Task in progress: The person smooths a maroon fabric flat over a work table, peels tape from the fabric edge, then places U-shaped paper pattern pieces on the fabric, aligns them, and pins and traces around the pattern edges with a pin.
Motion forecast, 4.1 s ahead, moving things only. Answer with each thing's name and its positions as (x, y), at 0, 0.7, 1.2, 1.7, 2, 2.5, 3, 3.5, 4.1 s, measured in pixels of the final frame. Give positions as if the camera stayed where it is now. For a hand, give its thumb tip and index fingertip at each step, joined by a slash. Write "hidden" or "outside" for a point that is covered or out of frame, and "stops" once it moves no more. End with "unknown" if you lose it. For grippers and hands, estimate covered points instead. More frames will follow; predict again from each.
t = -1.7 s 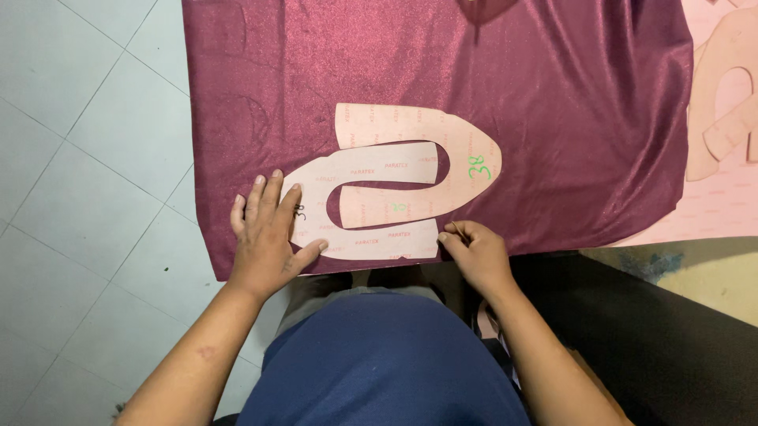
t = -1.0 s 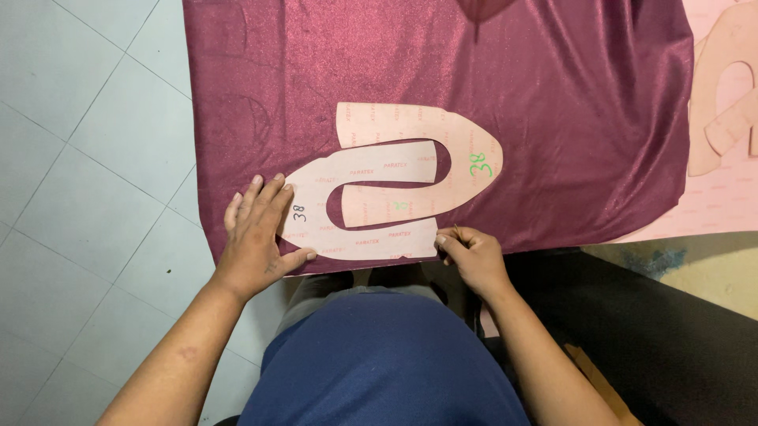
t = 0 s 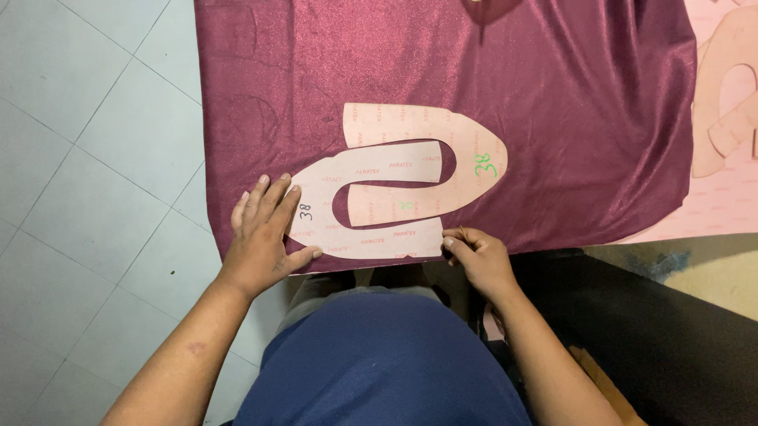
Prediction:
left hand: (319, 254)/(295, 188) (321, 250)/(297, 189) (322, 248)/(297, 187) (322, 248)/(297, 187) (322, 249)/(296, 187) (323, 249)/(296, 187) (323, 250)/(297, 189) (322, 251)/(298, 190) (268, 219)/(251, 182)
right hand: (448, 241)/(443, 237) (450, 243)/(444, 233) (448, 236)/(450, 223) (455, 211)/(460, 194) (455, 211)/(459, 194) (455, 208)/(459, 192) (457, 209)/(462, 195) (450, 239)/(447, 227) (446, 237)/(453, 226)

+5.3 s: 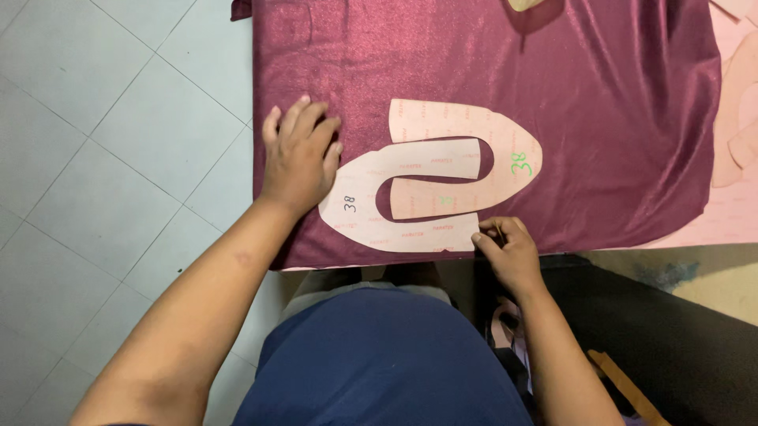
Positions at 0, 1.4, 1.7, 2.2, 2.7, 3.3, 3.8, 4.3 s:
white U-shaped paper pattern with black 38: (362, 198) (357, 195) (355, 184) stops
thin metal tracing pin: (494, 233) (486, 230) (517, 195) (547, 166) stops
left hand: (342, 149)/(337, 118) (379, 245)/(345, 193) (378, 243)/(364, 193) (380, 242)/(377, 201) (388, 221)/(380, 190) stops
right hand: (476, 236)/(483, 228) (470, 245)/(473, 221) (497, 200)/(506, 180) (521, 169)/(536, 144) (520, 178)/(530, 144) (519, 176)/(530, 141) stops

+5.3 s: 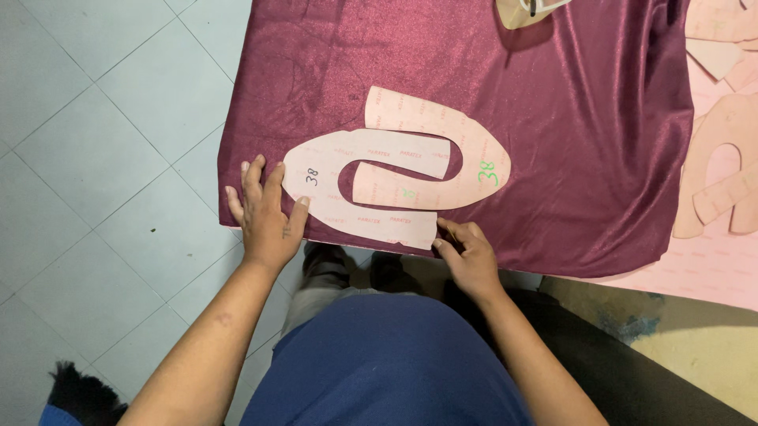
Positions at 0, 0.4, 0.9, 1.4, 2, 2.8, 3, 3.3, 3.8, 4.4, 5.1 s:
white U-shaped paper pattern with black 38: (327, 179) (327, 178) (328, 178) (330, 174) (331, 171) (331, 171) (334, 168) (333, 168) (338, 169) (334, 172) (333, 174)
thin metal tracing pin: (451, 238) (451, 238) (463, 235) (511, 191) (512, 190) (490, 188) (450, 185) (451, 180) (452, 182) (450, 217) (452, 229)
left hand: (306, 203)/(280, 166) (301, 200)/(284, 167) (303, 199)/(288, 166) (351, 215)/(349, 187) (350, 211)/(352, 189) (344, 212)/(352, 188) (339, 214)/(349, 186) (340, 213)/(337, 160) (337, 216)/(350, 148) (341, 214)/(350, 157) (340, 213)/(339, 169)
right hand: (438, 243)/(441, 221) (437, 244)/(440, 221) (447, 232)/(451, 213) (484, 188)/(511, 165) (484, 190)/(510, 165) (471, 191)/(486, 169) (440, 191)/(445, 169) (436, 187)/(442, 166) (431, 202)/(444, 166) (434, 220)/(445, 207) (431, 237)/(442, 214)

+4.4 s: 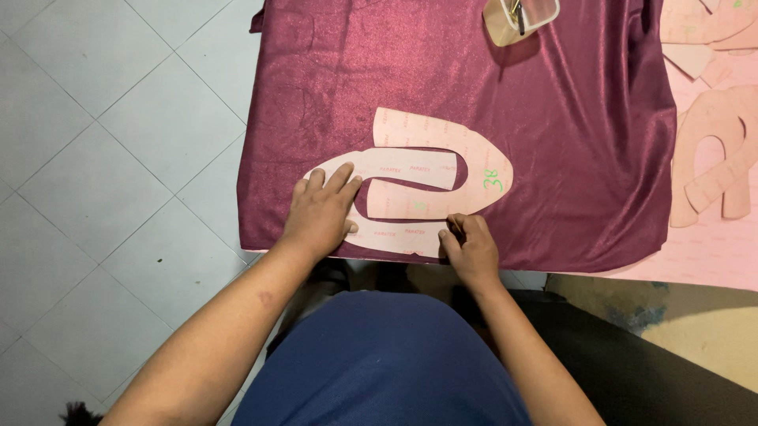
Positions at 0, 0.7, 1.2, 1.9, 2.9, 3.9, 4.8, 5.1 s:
white U-shaped paper pattern with black 38: (345, 192) (344, 194) (344, 192) (342, 197) (326, 204) (315, 201) (337, 197) (339, 197)
thin metal tracing pin: (457, 226) (460, 237) (465, 233) (481, 186) stops
left hand: (354, 231)/(359, 177) (353, 230)/(350, 189) (341, 219)/(334, 185) (338, 208)/(301, 177) (297, 193)/(299, 191) (284, 199)/(287, 179) (312, 187)/(304, 168) (313, 188)/(306, 170)
right hand: (443, 230)/(452, 217) (441, 247)/(449, 224) (445, 239)/(454, 221) (466, 195)/(478, 172) stops

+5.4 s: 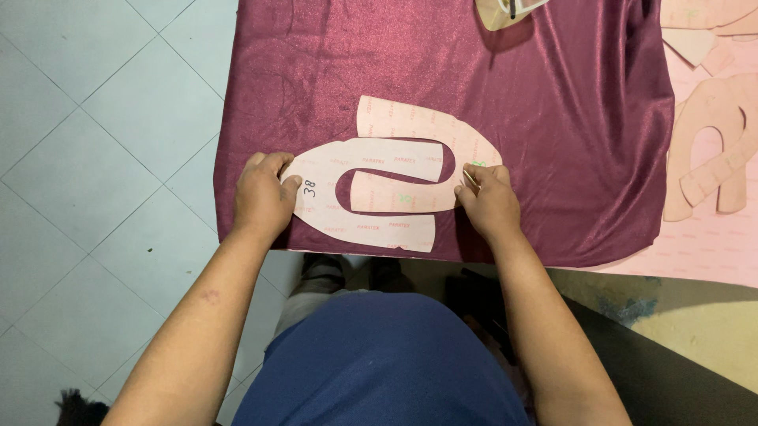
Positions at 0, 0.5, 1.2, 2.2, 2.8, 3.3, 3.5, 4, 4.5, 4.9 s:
thin metal tracing pin: (470, 179) (472, 179) (471, 178) (471, 179) (471, 179) (472, 182) (468, 204) (475, 200) stops
left hand: (298, 179)/(291, 160) (299, 179)/(291, 161) (298, 185)/(290, 165) (301, 186)/(294, 167) (301, 186)/(291, 165) (311, 222)/(291, 174) (314, 229)/(293, 175) (315, 228)/(295, 176) stops
right hand: (459, 189)/(469, 167) (458, 189)/(469, 166) (458, 190)/(470, 168) (458, 190)/(469, 168) (458, 189)/(468, 167) (458, 194)/(469, 173) (455, 206)/(467, 182) (461, 205)/(472, 184) stops

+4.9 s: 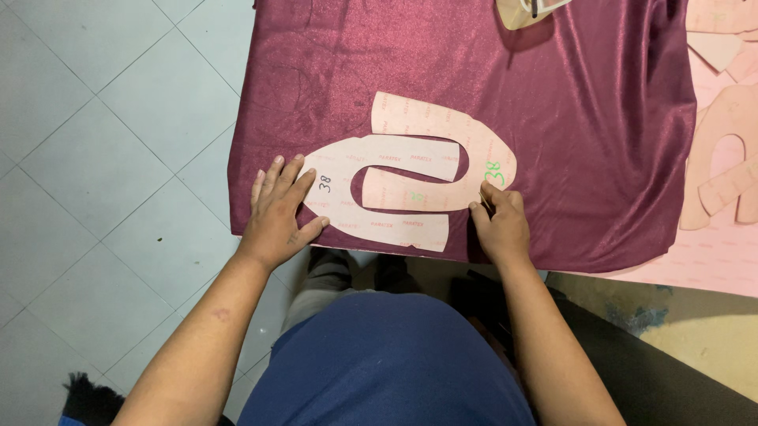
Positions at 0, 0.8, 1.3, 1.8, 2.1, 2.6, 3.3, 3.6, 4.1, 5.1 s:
thin metal tracing pin: (487, 200) (465, 192) (465, 184) (465, 183) (481, 181) (518, 175) (518, 177) (504, 191) (462, 233) (462, 232)
left hand: (327, 222)/(312, 172) (327, 224)/(313, 177) (325, 226)/(310, 175) (324, 226)/(315, 180) (332, 220)/(320, 180) (366, 217)/(360, 185) (364, 211)/(360, 185) (337, 210)/(316, 171) (328, 227)/(307, 177) (328, 226)/(309, 178)
right hand: (473, 205)/(485, 185) (450, 195)/(458, 175) (452, 184)/(456, 169) (449, 184)/(454, 167) (468, 178)/(473, 163) (501, 174)/(519, 154) (498, 175)/(513, 154) (488, 186)/(502, 170) (448, 229)/(453, 226) (447, 227)/(448, 228)

